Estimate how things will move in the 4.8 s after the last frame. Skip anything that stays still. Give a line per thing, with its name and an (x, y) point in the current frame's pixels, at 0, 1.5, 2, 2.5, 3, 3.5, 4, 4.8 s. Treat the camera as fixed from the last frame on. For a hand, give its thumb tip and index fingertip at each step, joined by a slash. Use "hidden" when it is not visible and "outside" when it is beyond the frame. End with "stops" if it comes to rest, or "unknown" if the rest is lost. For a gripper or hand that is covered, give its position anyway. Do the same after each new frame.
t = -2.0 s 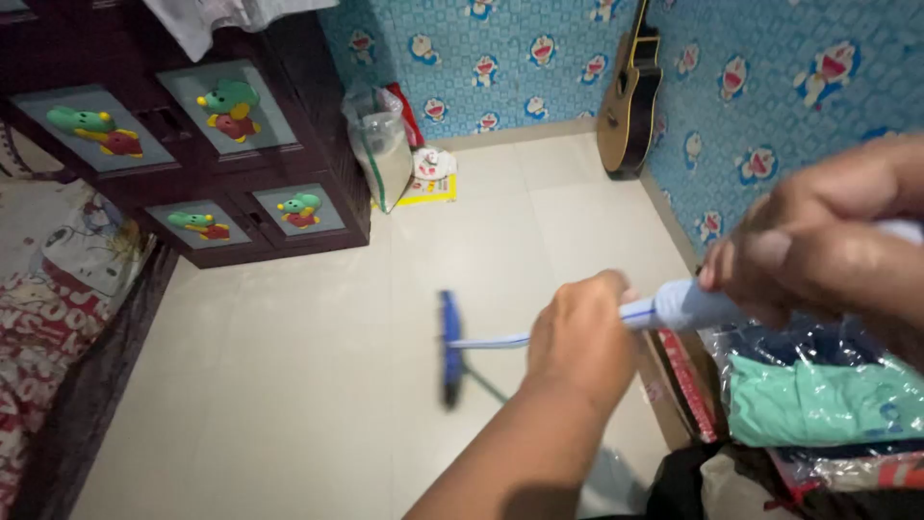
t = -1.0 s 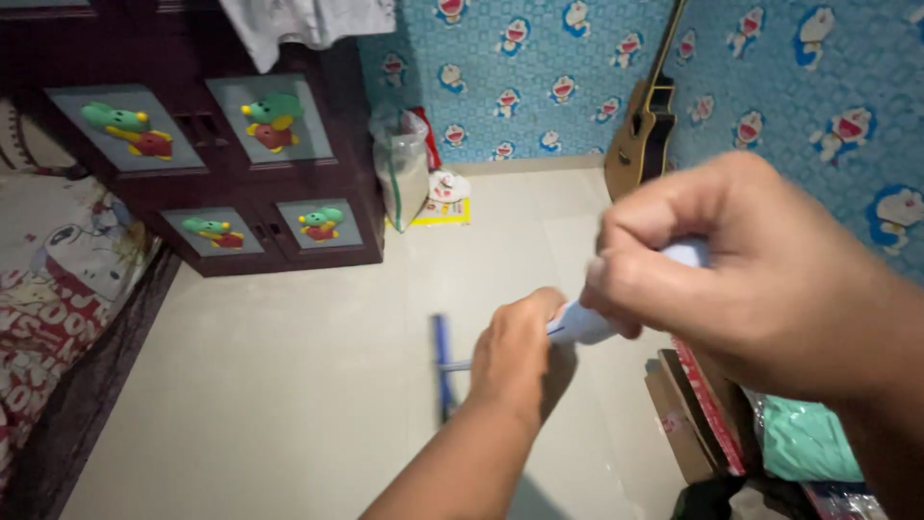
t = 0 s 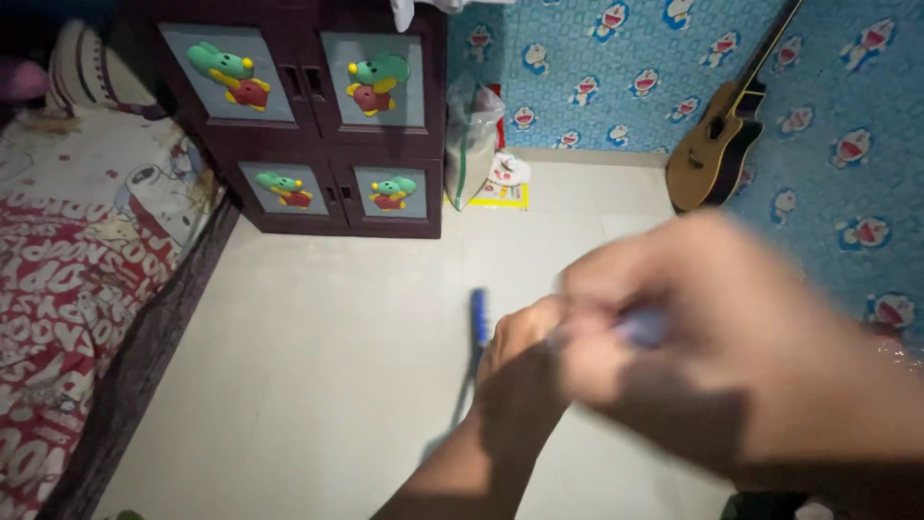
blue broom with black bristles: (513, 347) (304, 412) (585, 349) (539, 408) (763, 373) (671, 399) (892, 476) (814, 375)
left hand: (580, 315)/(565, 332) (404, 387)/(405, 392) (635, 331)/(620, 350) (605, 392)/(594, 401) (779, 365)/(782, 349) (762, 393)/(753, 395) (919, 483)/(911, 460) (868, 384)/(853, 377)
right hand: (595, 341)/(659, 354) (432, 409)/(458, 432) (634, 359)/(704, 382) (758, 409)/(766, 443) (859, 388)/(902, 431) outside outside outside

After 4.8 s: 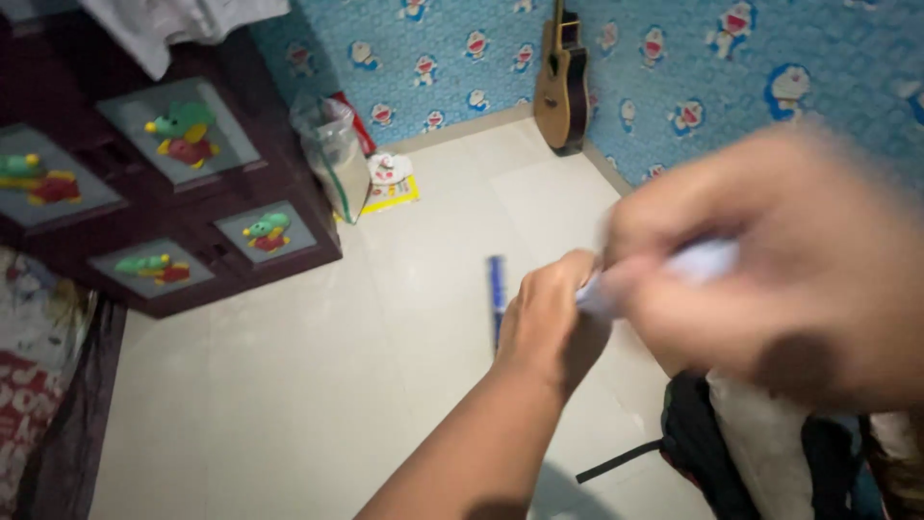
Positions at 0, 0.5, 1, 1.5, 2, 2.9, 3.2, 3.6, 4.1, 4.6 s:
blue broom with black bristles: (531, 306) (276, 479) (195, 450) outside outside outside outside outside (251, 371) (266, 348)
left hand: (599, 289)/(596, 285) (387, 444)/(393, 436) (295, 398)/(303, 408) (136, 504)/(140, 499) (119, 492)/(139, 500) (94, 462)/(111, 459) (130, 518)/(142, 519) (145, 433)/(148, 429) (337, 350)/(332, 360) (374, 304)/(373, 311)
right hand: (638, 295)/(662, 308) (388, 451)/(418, 485) (119, 510)/outside outside outside outside outside (58, 408)/(95, 429) (191, 401)/(219, 423) (409, 251)/(414, 269)

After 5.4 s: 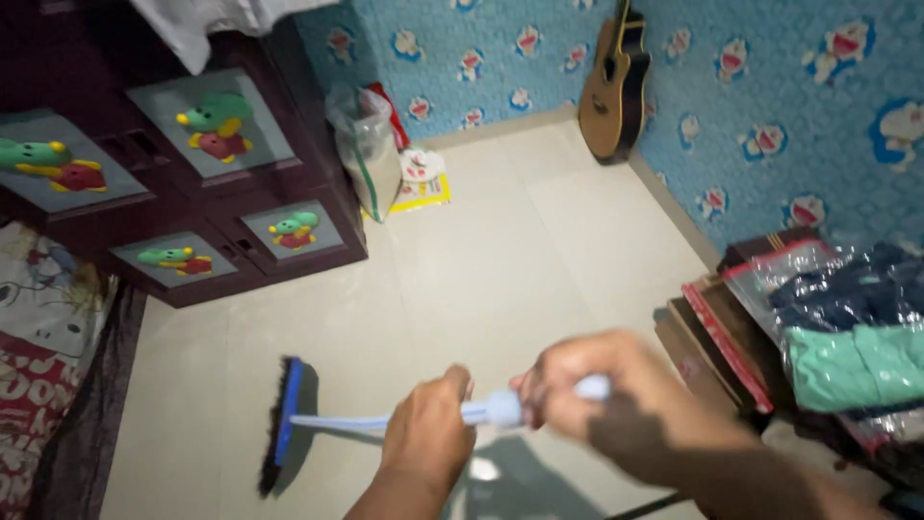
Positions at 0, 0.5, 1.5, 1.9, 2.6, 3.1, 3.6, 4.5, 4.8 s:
blue broom with black bristles: (375, 423) (500, 317) (547, 250) (465, 333) (667, 231) (573, 271) (627, 221) (610, 169) (529, 208)
left hand: (461, 407)/(465, 396) (559, 295)/(554, 299) (606, 250)/(593, 250) (535, 337)/(535, 336) (698, 248)/(704, 239) (632, 278)/(634, 256) (674, 242)/(665, 246) (636, 179)/(634, 176) (570, 225)/(568, 222)
right hand: (538, 416)/(549, 434) (506, 323)/(537, 344) (550, 269)/(584, 287) (608, 309)/(615, 330) (691, 243)/(710, 258) (796, 202)/(789, 237) (655, 226)/(664, 247) (633, 153)/(642, 168) (627, 173)/(650, 188)

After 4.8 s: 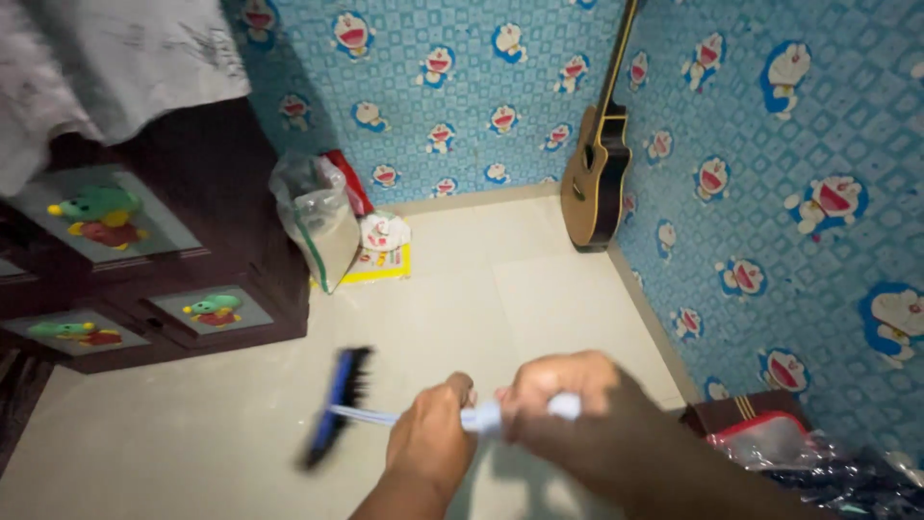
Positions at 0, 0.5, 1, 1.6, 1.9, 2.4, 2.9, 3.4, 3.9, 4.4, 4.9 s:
blue broom with black bristles: (390, 419) (655, 286) (647, 326) (662, 258) (659, 292) (606, 325) (549, 392) (392, 356) (529, 263) (538, 234) (624, 197)
left hand: (466, 412)/(467, 403) (758, 266)/(762, 237) (722, 345)/(706, 319) (752, 257)/(743, 228) (698, 307)/(683, 292) (677, 325)/(681, 305) (613, 371)/(612, 375) (487, 339)/(498, 327) (580, 279)/(570, 287) (615, 220)/(613, 225) (656, 228)/(649, 214)
right hand: (507, 420)/(538, 446) (859, 205)/(883, 215) (766, 310)/(798, 337) outside (735, 295)/(783, 315) (857, 259)/(840, 265) (634, 362)/(686, 397) (576, 312)/(573, 324) (567, 252)/(591, 266) (719, 160)/(719, 184) (632, 202)/(657, 209)

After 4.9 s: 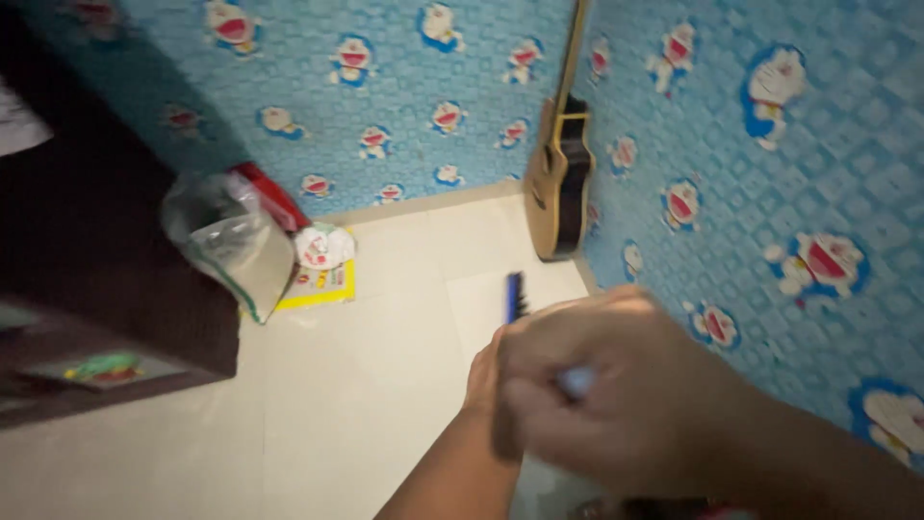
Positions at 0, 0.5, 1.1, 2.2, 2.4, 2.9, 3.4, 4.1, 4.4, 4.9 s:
blue broom with black bristles: (531, 339) (384, 374) (324, 489) outside outside outside outside outside outside outside
left hand: (586, 361)/(580, 335) (495, 333)/(503, 324) (421, 465)/(430, 432) outside outside outside outside outside outside outside
right hand: (515, 408)/(556, 416) (583, 337)/(591, 366) outside outside outside outside unknown

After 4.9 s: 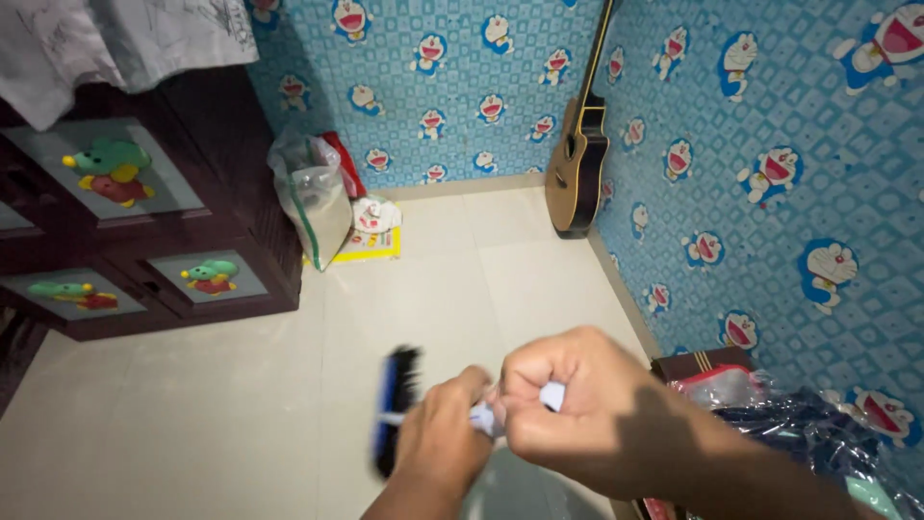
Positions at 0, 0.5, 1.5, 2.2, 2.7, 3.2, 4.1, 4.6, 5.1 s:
blue broom with black bristles: (419, 419) (404, 417) (226, 459) outside (229, 519) outside outside outside outside
left hand: (488, 406)/(484, 392) (528, 401)/(545, 381) (364, 411)/(382, 393) (267, 511)/(292, 472) (353, 495)/(360, 486) (319, 490)/(338, 470) outside/(393, 505) outside outside/(538, 519)
right hand: (511, 426)/(544, 444) (549, 424)/(635, 453) (300, 481)/(339, 500) outside outside outside outside outside outside

